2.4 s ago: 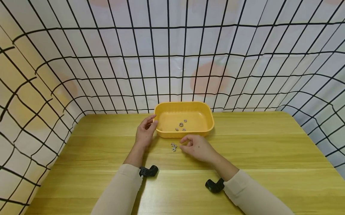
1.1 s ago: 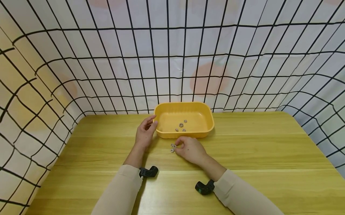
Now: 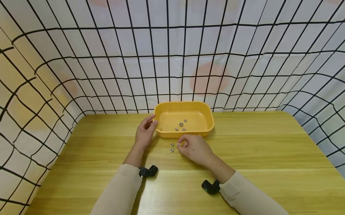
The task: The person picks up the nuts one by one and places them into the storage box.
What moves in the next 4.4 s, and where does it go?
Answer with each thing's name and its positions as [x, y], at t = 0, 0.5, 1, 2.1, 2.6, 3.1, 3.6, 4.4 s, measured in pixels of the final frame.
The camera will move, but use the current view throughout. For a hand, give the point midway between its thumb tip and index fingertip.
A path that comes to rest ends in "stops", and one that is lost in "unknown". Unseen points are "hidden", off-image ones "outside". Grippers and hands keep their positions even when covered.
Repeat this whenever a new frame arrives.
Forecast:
small silver nut: [178, 145] [184, 140] [190, 131] [191, 119] [191, 116] [189, 118] [195, 129] [195, 129]
right hand: [180, 146] [186, 142] [191, 134] [193, 120] [193, 117] [191, 118] [191, 118] [190, 116]

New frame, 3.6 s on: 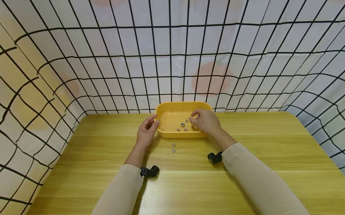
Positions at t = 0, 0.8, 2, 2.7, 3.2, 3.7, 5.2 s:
small silver nut: [174, 150] [174, 150] [174, 150] [174, 150] [173, 150] [174, 150] [187, 130]
right hand: [192, 118] [192, 116] [182, 143] [176, 151] [175, 151] [175, 151] [189, 132]

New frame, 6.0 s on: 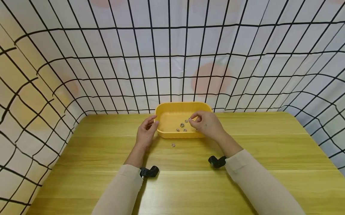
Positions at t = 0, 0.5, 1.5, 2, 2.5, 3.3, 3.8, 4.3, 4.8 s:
right hand: [192, 121] [190, 118] [188, 118] [188, 117] [188, 114] [181, 130] [180, 146] [178, 148] [175, 146]

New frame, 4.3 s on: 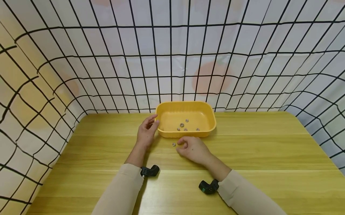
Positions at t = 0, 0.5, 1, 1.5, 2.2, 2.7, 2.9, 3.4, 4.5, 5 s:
small silver nut: [174, 145] [174, 144] [173, 145] [173, 146] [180, 142] [189, 135] [192, 133] [193, 125] [188, 118] [186, 118]
right hand: [179, 147] [176, 146] [175, 146] [174, 148] [182, 144] [190, 138] [193, 135] [195, 127] [190, 119] [188, 120]

